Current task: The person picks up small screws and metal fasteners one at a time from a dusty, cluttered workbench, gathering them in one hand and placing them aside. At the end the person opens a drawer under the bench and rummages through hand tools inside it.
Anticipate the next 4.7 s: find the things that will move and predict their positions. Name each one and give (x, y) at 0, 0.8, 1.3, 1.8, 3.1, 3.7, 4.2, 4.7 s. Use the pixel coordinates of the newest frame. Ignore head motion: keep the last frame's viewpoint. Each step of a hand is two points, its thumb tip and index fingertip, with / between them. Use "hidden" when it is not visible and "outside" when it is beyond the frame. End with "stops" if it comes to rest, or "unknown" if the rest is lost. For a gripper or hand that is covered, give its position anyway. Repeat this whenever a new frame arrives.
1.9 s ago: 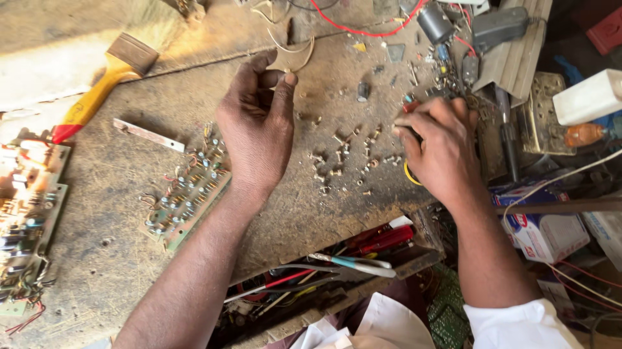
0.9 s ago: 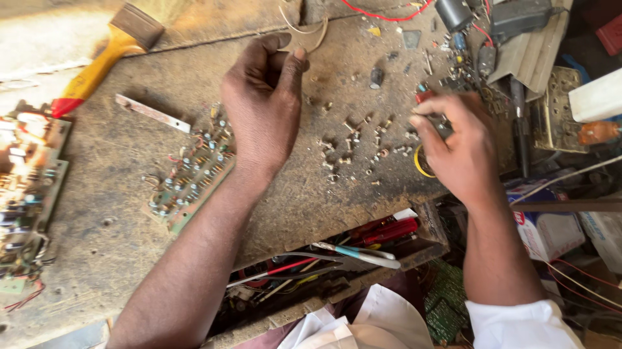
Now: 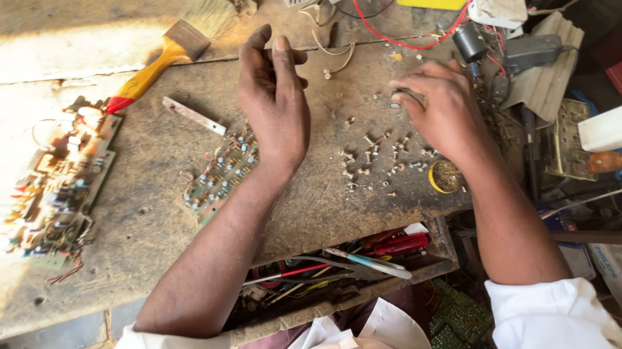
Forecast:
handful of small screws: hidden hidden (368, 94) hidden hidden (418, 143) (419, 138) (421, 135)
left hand: (282, 43)/(273, 26) (284, 30)/(280, 24) (290, 27)/(293, 30) (298, 35)/(303, 47) (304, 45)/(300, 74) unknown
right hand: (398, 100)/(399, 82) (359, 123)/(347, 116) (370, 91)/(363, 91) (348, 104)/(348, 102) (360, 175)/(364, 166) (413, 130)/(404, 135) (384, 150)/(382, 135) (425, 117)/(420, 124)

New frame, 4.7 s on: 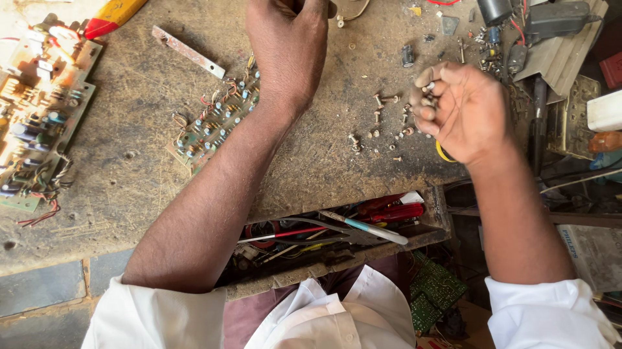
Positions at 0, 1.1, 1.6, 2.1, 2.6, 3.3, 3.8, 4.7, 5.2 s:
handful of small screws: (429, 97) (446, 88) hidden hidden hidden hidden hidden hidden hidden
thin bolt with nut: hidden hidden (451, 119) (437, 117) (411, 98) (406, 92) (414, 93) (421, 98) (421, 102)
left hand: outside/(325, 3) (387, 64)/(384, 63) (395, 137)/(397, 137) (384, 156)/(394, 150) (392, 82)/(393, 88) (395, 83)/(396, 86) (399, 93)/(405, 83) (407, 101)/(418, 90) (406, 101)/(416, 92)
right hand: (436, 78)/(430, 84) (452, 64)/(448, 72) (472, 123)/(465, 119) (459, 130)/(451, 114) (429, 105)/(427, 94) (417, 105)/(420, 95) (429, 104)/(430, 95) (436, 108)/(435, 98) (435, 106)/(427, 109)

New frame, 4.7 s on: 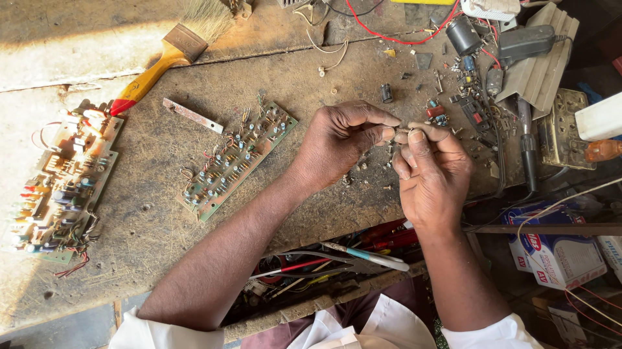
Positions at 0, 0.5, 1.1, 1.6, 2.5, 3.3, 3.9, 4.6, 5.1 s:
right hand: (417, 137)/(415, 128) (416, 135)/(409, 139) (417, 131)/(410, 152) (418, 132)/(411, 152) (418, 128)/(405, 152) (413, 122)/(408, 147) (417, 121)/(409, 148) (424, 115)/(418, 148) (411, 120)/(414, 138)

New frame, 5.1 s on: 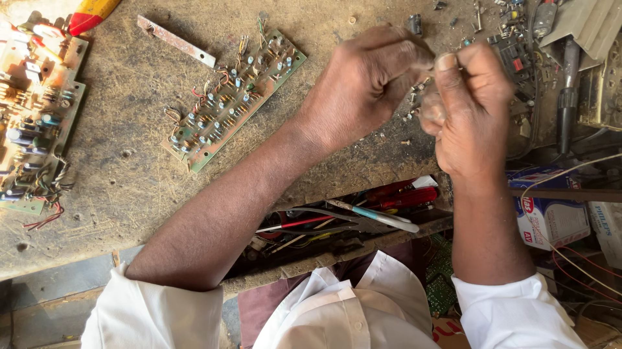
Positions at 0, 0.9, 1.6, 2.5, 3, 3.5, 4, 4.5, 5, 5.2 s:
handful of small screws: hidden hidden (498, 84) (497, 63) (496, 52) (493, 67) (490, 81) (471, 84) (449, 84) (443, 81)
thin bolt with nut: (432, 68) (439, 74) (504, 39) hidden hidden hidden hidden hidden hidden hidden
left hand: (420, 77)/(431, 61) (412, 80)/(434, 63) (401, 26)/(400, 22) (390, 27)/(387, 27) (393, 30)/(390, 30) stops
right hand: (446, 55)/(444, 79) (463, 55)/(446, 96) (531, 31)/(509, 69) (438, 34)/(442, 25) (510, 0)/(493, 30) (429, 87)/(425, 76) (470, 51)/(468, 60) (428, 88)/(429, 74) (414, 90)/(414, 78) (417, 91)/(419, 84)

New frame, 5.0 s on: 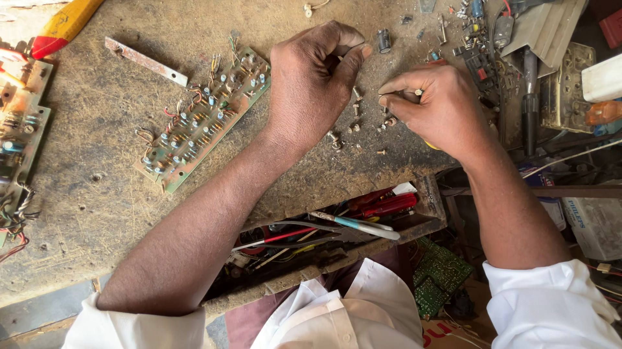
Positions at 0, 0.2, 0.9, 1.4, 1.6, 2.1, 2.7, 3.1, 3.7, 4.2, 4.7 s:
handful of small screws: (418, 93) (412, 90) (413, 92) (413, 93) (396, 95) (397, 93) (419, 81) (361, 55) (380, 71) (384, 94) (388, 115)
left hand: (364, 48)/(358, 49) (364, 45)/(359, 46) (361, 39)/(357, 40) (366, 39)/(361, 43) (362, 37)/(356, 40) (363, 37)/(358, 41) (339, 15)/(340, 16) outside outside/(317, 9) outside/(323, 25) outside/(324, 34)
right hand: (385, 100)/(385, 89) (389, 100)/(390, 94) (364, 95)/(365, 86) (401, 67)/(394, 84) (359, 101)/(366, 99) (372, 99)/(374, 101) (378, 78)/(377, 71) (332, 52)/(333, 48) (372, 53)/(372, 54) (358, 132)/(357, 122) (351, 124)/(351, 122)

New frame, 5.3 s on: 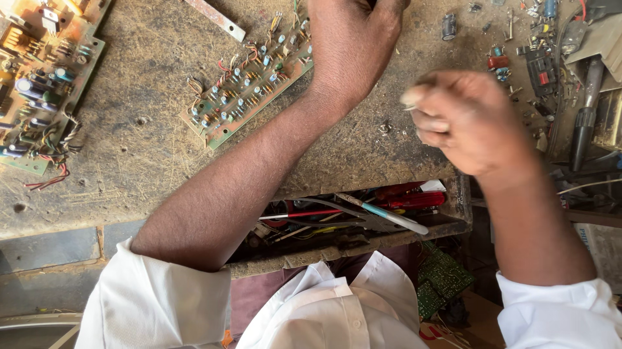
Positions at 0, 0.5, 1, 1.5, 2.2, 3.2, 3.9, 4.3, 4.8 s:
handful of small screws: (435, 118) (430, 127) (473, 113) (476, 114) hidden (499, 106) (521, 111) (488, 118) hidden
left hand: outside/(387, 15) outside/(391, 17) outside/(394, 15) outside/(395, 3) outside/(398, 6) outside/(397, 12) stops
right hand: (413, 98)/(416, 106) (383, 134)/(389, 118) (470, 87)/(463, 104) (435, 112)/(439, 100) (481, 97)/(473, 95) (464, 103)/(460, 97) (524, 91)/(509, 94) (455, 114)/(458, 106) (485, 135)/(469, 135)

